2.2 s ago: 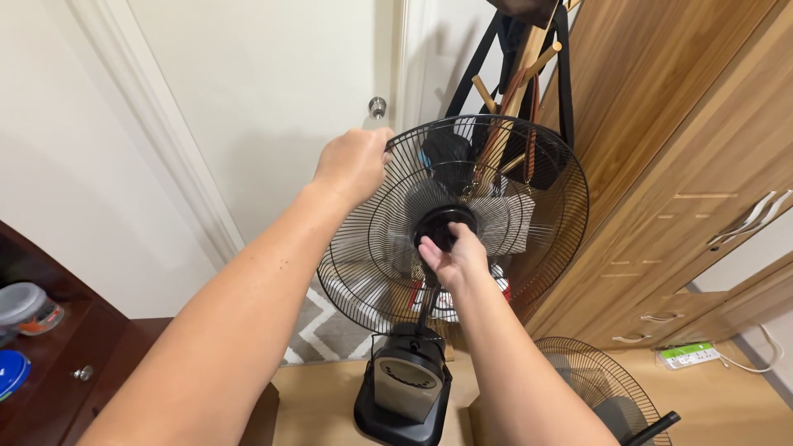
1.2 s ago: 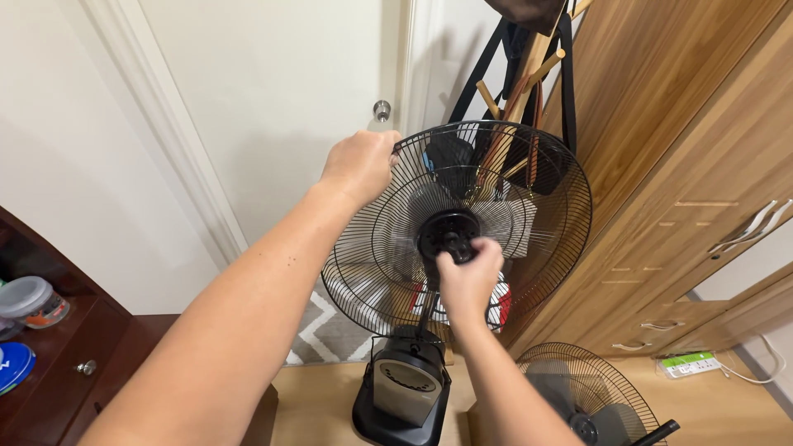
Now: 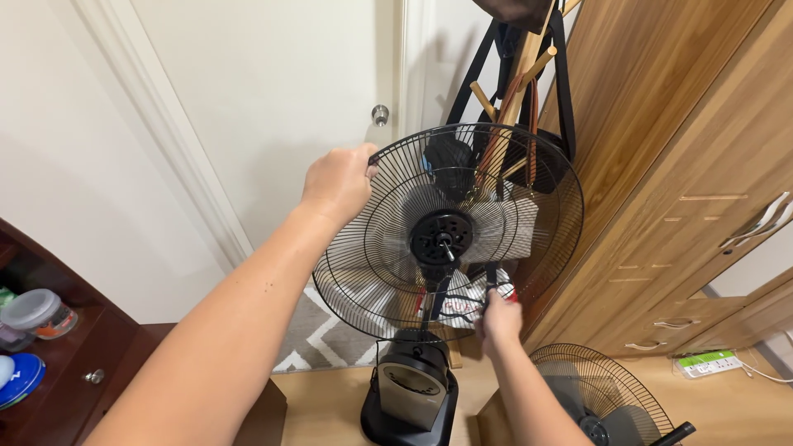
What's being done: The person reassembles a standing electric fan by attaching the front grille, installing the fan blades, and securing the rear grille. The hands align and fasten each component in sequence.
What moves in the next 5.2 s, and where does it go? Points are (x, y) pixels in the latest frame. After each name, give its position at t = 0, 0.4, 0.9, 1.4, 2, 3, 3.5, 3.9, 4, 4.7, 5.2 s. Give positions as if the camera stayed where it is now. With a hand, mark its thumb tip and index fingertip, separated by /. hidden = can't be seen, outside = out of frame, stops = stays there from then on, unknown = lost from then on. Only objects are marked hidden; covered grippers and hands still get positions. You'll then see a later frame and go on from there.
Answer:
black plastic grille lock nut: (488, 312) (546, 283) (560, 262) (534, 302) (530, 301) (453, 276) (453, 280) (477, 280) (489, 286) (459, 302) (455, 303)
left hand: (373, 168)/(375, 158) (363, 179)/(365, 173) (353, 186)/(359, 176) (392, 156)/(393, 157) (393, 158)/(404, 151) (392, 157)/(403, 151) (380, 156)/(388, 151) (381, 154)/(388, 152) (380, 154)/(387, 152) (378, 152)/(387, 148) (393, 159)/(394, 140)
right hand: (495, 290)/(495, 300) (544, 260)/(567, 265) (545, 256)/(550, 267) (525, 287)/(529, 301) (519, 289)/(521, 302) (441, 247)/(439, 267) (445, 251)/(441, 270) (479, 255)/(466, 272) (496, 264)/(477, 274) (441, 299)/(451, 269) (436, 299)/(451, 269)

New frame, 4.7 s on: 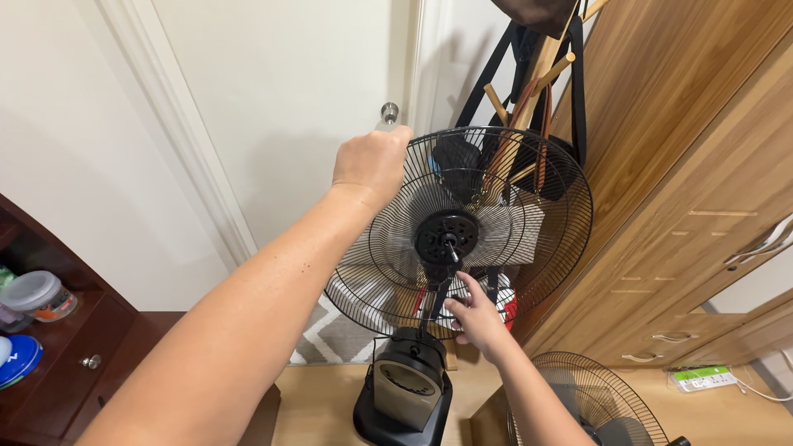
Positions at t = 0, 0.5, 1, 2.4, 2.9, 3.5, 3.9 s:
black plastic grille lock nut: (462, 307) (459, 308) (461, 304) (477, 276) (448, 250) (446, 255) (447, 248)
left hand: (390, 152)/(399, 148) (405, 160)/(408, 140) (344, 286)/(331, 271) (348, 284)/(347, 300) stops
right hand: (444, 303)/(455, 273) (439, 303)/(456, 273) (438, 297)/(452, 271) (463, 286)/(479, 259) (428, 261)/(449, 231) (436, 269)/(461, 247) (437, 257)/(461, 235)

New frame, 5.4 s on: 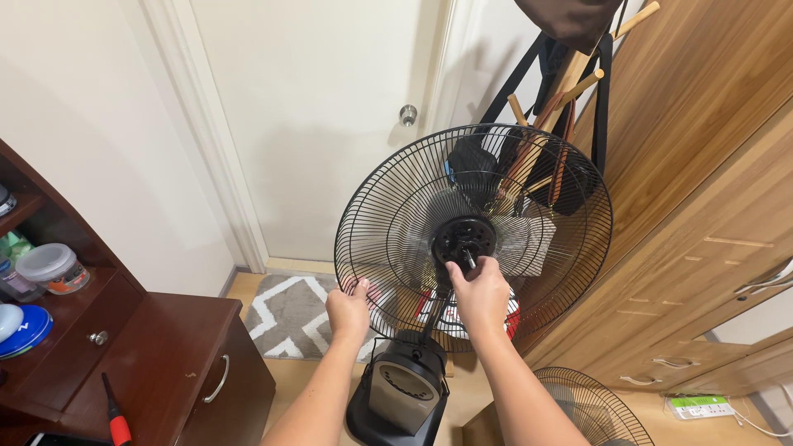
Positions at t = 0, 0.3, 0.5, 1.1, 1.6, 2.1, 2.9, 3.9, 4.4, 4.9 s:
right hand: (451, 264)/(481, 260) (471, 282)/(490, 250) (479, 282)/(488, 263) (476, 285)/(484, 240) (478, 290)/(475, 280) (486, 285)/(496, 252) (458, 318)/(453, 321) (461, 274)/(473, 246) (454, 239)/(469, 258) (460, 232)/(488, 234)

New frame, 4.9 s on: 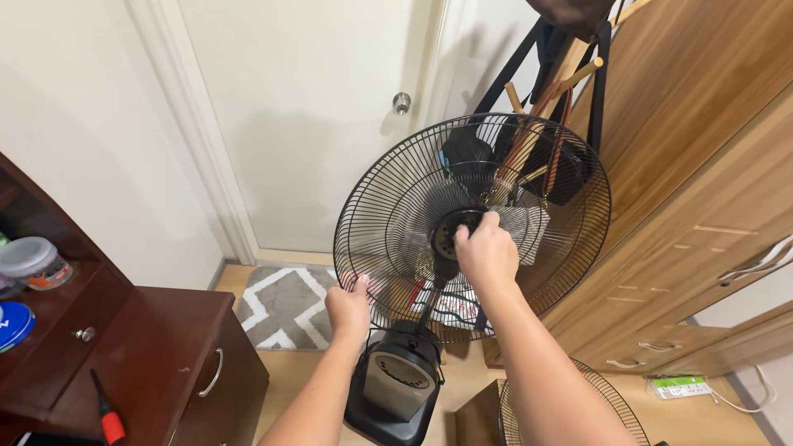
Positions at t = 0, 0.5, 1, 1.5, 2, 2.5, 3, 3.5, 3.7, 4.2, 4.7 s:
black wire rear fan grille: (471, 229) (467, 230) (471, 231) (472, 229) (472, 226) (472, 231) (471, 229) (466, 237) (469, 236) (469, 235) (454, 229)
right hand: (460, 227)/(488, 228) (487, 234)/(473, 245) (487, 230)/(502, 231) (452, 238)/(470, 232) (460, 224)/(483, 233) (504, 230)/(496, 241) (575, 260)/(586, 266) (463, 231)/(489, 238) (462, 232)/(485, 239) (465, 231)/(485, 244) (461, 232)/(470, 244)

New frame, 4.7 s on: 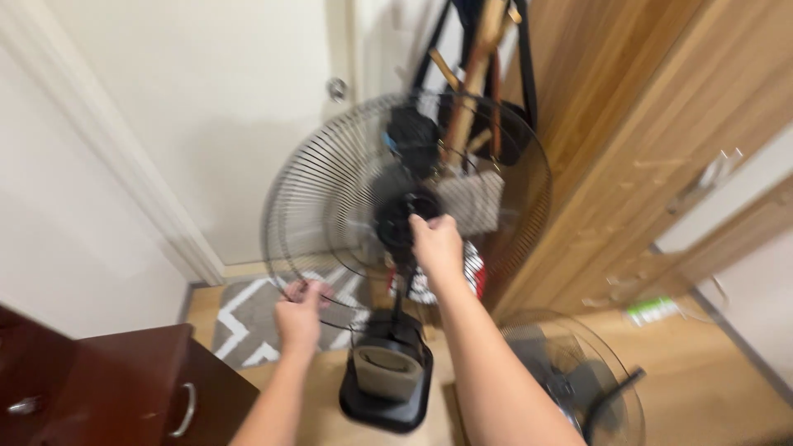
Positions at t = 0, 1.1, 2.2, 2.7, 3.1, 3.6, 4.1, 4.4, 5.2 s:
black plastic grille lock nut: (418, 217) hidden hidden hidden hidden hidden (335, 206) hidden hidden
translucent gray three-blade fan propeller: (561, 388) (558, 362) (567, 359) (554, 361) (551, 366) (545, 341) (597, 413) (530, 302) (409, 290)
small black blade cap: hidden hidden hidden (577, 398) (559, 403) (542, 408) hidden hidden hidden
left hand: (317, 282)/(321, 284) (520, 412)/(515, 398) (529, 383)/(522, 388) (541, 384)/(533, 371) (534, 378)/(525, 376) (532, 351)/(533, 344) (569, 421)/(565, 377) (493, 325)/(487, 300) (409, 288)/(412, 272)
right hand: (414, 215)/(427, 226) (557, 400)/(566, 390) (573, 393)/(569, 392) (551, 399)/(547, 397) (549, 417)/(542, 416) (538, 402)/(552, 400) (659, 425)/(645, 416) (671, 349)/(655, 332) (438, 276)/(445, 251)

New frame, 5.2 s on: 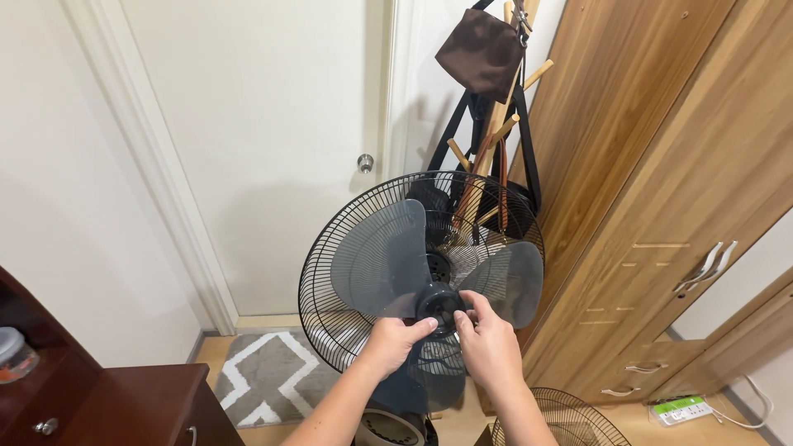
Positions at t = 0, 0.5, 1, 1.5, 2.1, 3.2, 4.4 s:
translucent gray three-blade fan propeller: (440, 310) (438, 298) (431, 296) (429, 287) (432, 286) (430, 285) (433, 279)
small black blade cap: hidden hidden (453, 321) (439, 301) (435, 294) (433, 297) (436, 287)
left hand: (433, 323)/(435, 310) (431, 314)/(427, 299) (423, 311)/(419, 297) (418, 305)/(417, 294) stops
right hand: (458, 312)/(464, 292) (451, 314)/(462, 292) (443, 325)/(459, 305) (429, 309)/(449, 287) (424, 297)/(439, 288) (424, 297)/(433, 289) (451, 283)/(434, 304)

